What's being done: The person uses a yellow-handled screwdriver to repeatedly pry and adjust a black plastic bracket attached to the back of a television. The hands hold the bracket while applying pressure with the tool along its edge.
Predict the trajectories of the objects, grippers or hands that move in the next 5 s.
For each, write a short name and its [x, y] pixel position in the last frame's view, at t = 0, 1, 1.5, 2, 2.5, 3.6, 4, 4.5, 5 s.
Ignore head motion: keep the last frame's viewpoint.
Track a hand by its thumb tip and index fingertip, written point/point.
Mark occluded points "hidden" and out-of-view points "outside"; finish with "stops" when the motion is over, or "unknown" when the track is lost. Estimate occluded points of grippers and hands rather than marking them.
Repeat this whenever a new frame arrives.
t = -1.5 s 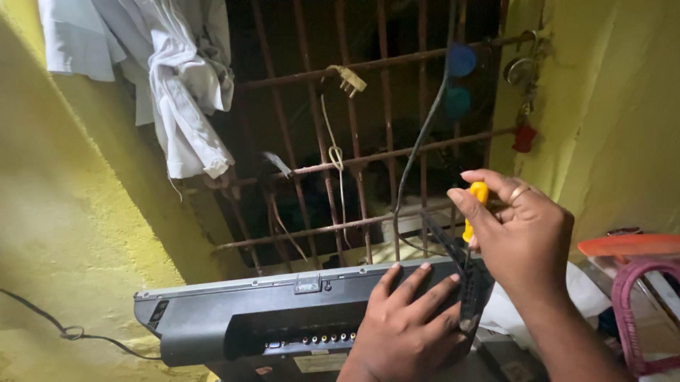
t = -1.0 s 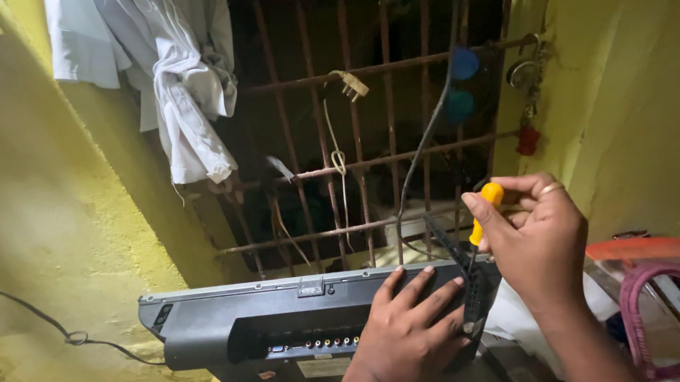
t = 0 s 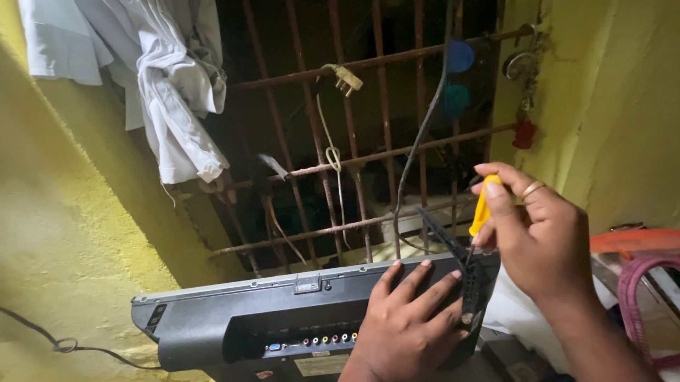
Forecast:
right hand: [490, 187]/[479, 170] [482, 189]/[471, 175] [488, 185]/[480, 171] [470, 192]/[489, 178] [483, 185]/[475, 173] [468, 199]/[487, 188] [505, 184]/[483, 176] [473, 191]/[486, 175] [472, 191]/[469, 180]

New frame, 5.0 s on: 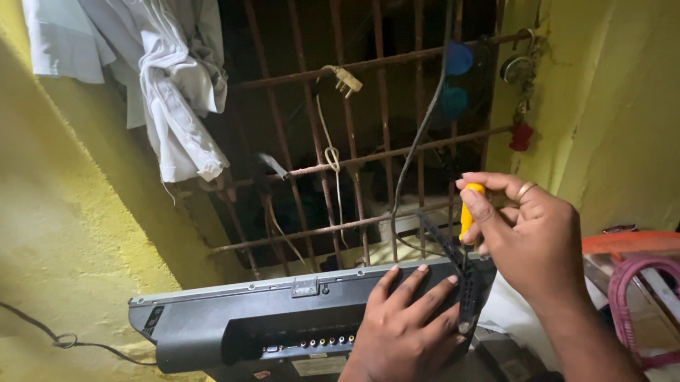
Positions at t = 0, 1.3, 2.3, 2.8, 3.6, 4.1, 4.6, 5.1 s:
right hand: [470, 195]/[466, 184] [482, 193]/[479, 179] [468, 194]/[484, 186] [488, 192]/[476, 176] [463, 193]/[460, 181] [486, 190]/[481, 179] [471, 196]/[489, 187] [477, 194]/[474, 179]

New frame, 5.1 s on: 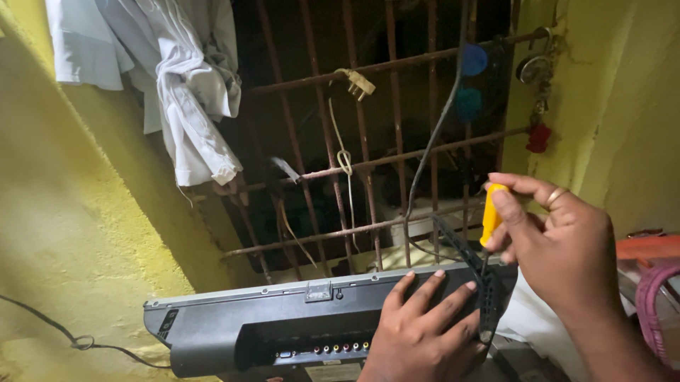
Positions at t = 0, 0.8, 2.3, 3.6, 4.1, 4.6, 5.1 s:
right hand: [496, 198]/[493, 183] [491, 204]/[496, 190] [493, 205]/[492, 190] [504, 196]/[493, 187] [483, 200]/[501, 184] [495, 198]/[484, 183] [488, 201]/[507, 193]

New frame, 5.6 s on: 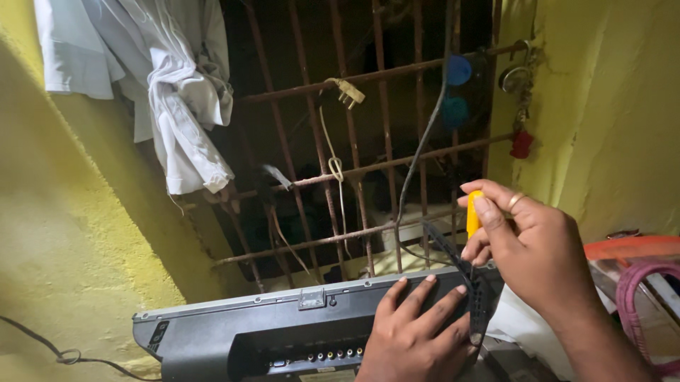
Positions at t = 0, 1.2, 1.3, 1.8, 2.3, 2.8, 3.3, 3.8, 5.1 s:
yellow-handled screwdriver: [472, 231] [479, 239] [481, 236] [482, 231] [475, 239] [480, 244] [475, 241] [485, 236] [482, 236]
right hand: [480, 203]/[466, 189] [488, 212]/[478, 196] [484, 210]/[479, 192] [470, 200]/[484, 187] [475, 204]/[468, 192] [467, 210]/[472, 197] [468, 211]/[468, 196] [492, 198]/[479, 191] [478, 202]/[496, 192]

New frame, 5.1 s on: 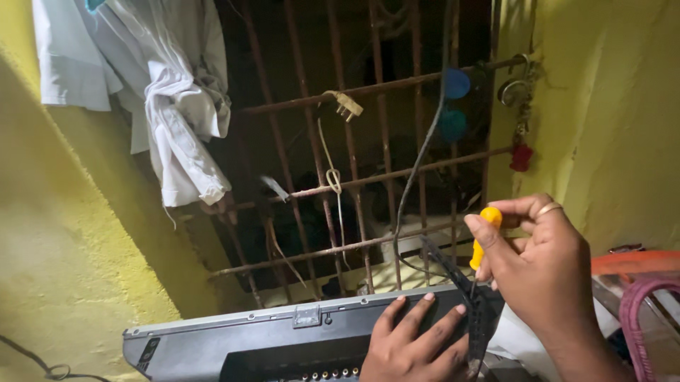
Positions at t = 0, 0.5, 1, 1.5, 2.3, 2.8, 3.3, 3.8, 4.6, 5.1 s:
right hand: [475, 218]/[492, 207] [475, 224]/[474, 206] [477, 225]/[484, 213] [470, 225]/[481, 210] [469, 221]/[476, 206] [487, 222]/[478, 201] [471, 230]/[479, 211] [466, 230]/[483, 210] [472, 225]/[492, 212] [481, 221]/[471, 197]

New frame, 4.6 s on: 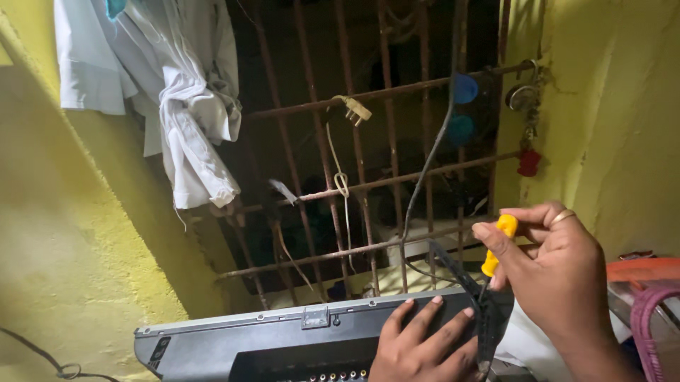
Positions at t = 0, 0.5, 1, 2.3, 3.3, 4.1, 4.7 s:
right hand: [484, 228]/[503, 215] [493, 224]/[482, 200] [473, 230]/[484, 202] [480, 228]/[487, 214] [489, 230]/[498, 213] [496, 225]/[503, 210] [483, 229]/[502, 216]

